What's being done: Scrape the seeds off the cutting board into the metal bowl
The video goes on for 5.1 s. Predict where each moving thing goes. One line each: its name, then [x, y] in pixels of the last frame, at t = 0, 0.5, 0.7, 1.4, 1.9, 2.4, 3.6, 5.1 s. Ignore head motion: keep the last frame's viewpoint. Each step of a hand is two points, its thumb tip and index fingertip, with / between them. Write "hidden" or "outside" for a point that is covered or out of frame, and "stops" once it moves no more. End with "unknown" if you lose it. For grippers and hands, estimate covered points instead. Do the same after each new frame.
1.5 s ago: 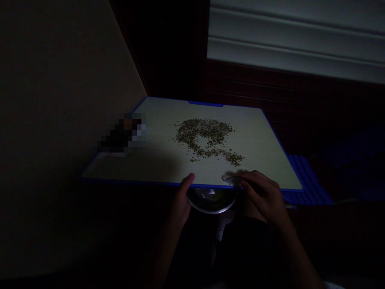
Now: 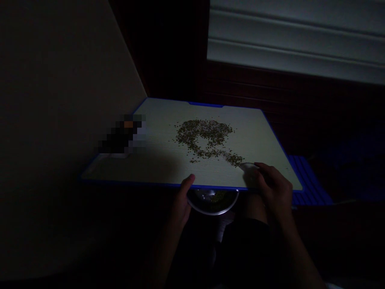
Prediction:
small clear plastic scraper: [248, 166] [246, 164] [247, 166] [242, 168] [236, 173] [228, 183] [225, 168] [222, 159]
right hand: [256, 174]/[253, 166] [254, 173]/[251, 164] [254, 173]/[251, 166] [251, 175]/[247, 168] [247, 181]/[242, 175] [242, 189]/[235, 184] [237, 175]/[230, 168] [230, 161]/[224, 157]

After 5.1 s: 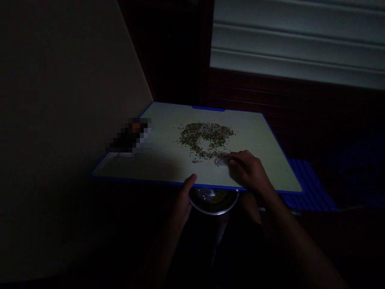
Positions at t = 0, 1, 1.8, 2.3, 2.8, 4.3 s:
small clear plastic scraper: [223, 160] [220, 176] [250, 156] [249, 157] stops
left hand: [195, 175]/[195, 171] [195, 175]/[199, 176] [192, 176]/[190, 173] [193, 176]/[191, 174] [195, 191]/[187, 180] [195, 176]/[197, 173]
right hand: [231, 162]/[225, 158] [228, 180]/[223, 176] [259, 159]/[257, 155] [257, 160]/[255, 156] stops

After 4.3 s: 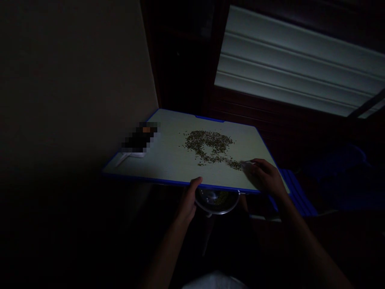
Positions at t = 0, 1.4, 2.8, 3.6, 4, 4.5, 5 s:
small clear plastic scraper: [247, 165] [249, 168] [224, 176] [254, 164] [235, 158] [227, 160] [219, 160]
left hand: [201, 177]/[200, 175] [198, 181]/[197, 184] [199, 180]/[199, 183] [199, 179]/[199, 184] [200, 178]/[201, 184] stops
right hand: [253, 167]/[251, 163] [256, 170]/[253, 167] [233, 185]/[228, 176] [258, 167]/[259, 168] [239, 161]/[239, 161] [230, 163]/[228, 163] [225, 164]/[223, 163]

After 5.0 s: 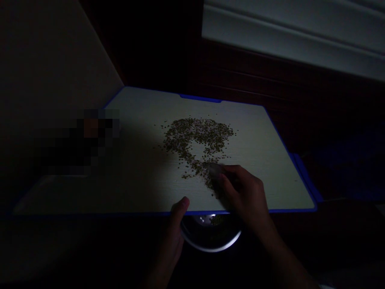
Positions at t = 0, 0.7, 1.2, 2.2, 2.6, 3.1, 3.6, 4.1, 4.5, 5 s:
small clear plastic scraper: [214, 169] [224, 168] [232, 173] [228, 157] [260, 170] [257, 192] [244, 200] [234, 208] [231, 191] [222, 205]
right hand: [223, 175]/[220, 172] [231, 176]/[228, 171] [236, 183]/[236, 177] [231, 166]/[234, 164] [274, 178]/[274, 173] [270, 199]/[265, 193] [256, 211]/[256, 209] [250, 220]/[246, 211] [244, 196]/[238, 196] [238, 209]/[233, 211]

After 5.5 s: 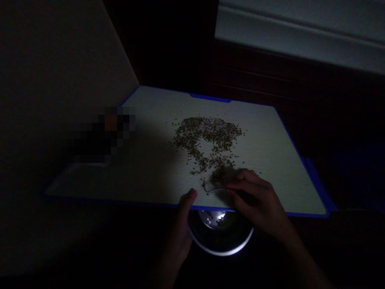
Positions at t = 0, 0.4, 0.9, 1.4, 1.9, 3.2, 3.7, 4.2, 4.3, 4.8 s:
small clear plastic scraper: [214, 186] [213, 200] [227, 190] [235, 177] [230, 177] [232, 197] [231, 191] [229, 201] [229, 201] [235, 180]
left hand: [194, 189]/[197, 191] [195, 191]/[198, 193] [194, 190]/[197, 190] [195, 189]/[198, 191] [194, 190]/[197, 190] [192, 190]/[189, 185] [192, 190]/[194, 189] [193, 189]/[194, 186] [193, 189]/[193, 188] [193, 189]/[195, 189]
right hand: [228, 194]/[221, 190] [227, 204]/[220, 203] [247, 199]/[240, 196] [246, 185]/[239, 181] [245, 187]/[236, 182] [247, 203]/[241, 201] [247, 201]/[240, 198] [247, 207]/[238, 205] [247, 207]/[238, 205] [252, 186]/[246, 180]

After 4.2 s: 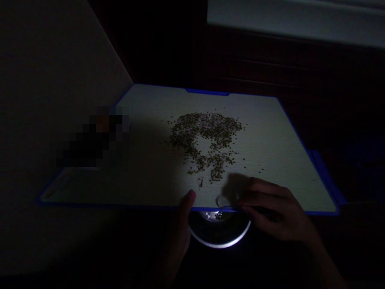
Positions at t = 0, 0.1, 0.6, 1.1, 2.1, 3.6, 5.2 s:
small clear plastic scraper: [227, 203] [227, 204] [234, 181] [229, 178] [224, 202] [229, 181] [224, 190]
left hand: [191, 190]/[192, 186] [191, 190]/[192, 188] [190, 189]/[194, 189] [190, 189]/[194, 188] [190, 191]/[184, 185] [190, 190]/[192, 189] [190, 190]/[190, 188]
right hand: [246, 210]/[236, 208] [246, 210]/[236, 208] [252, 186]/[245, 181] [246, 185]/[236, 182] [242, 214]/[232, 209] [246, 188]/[238, 185] [243, 200]/[235, 197]

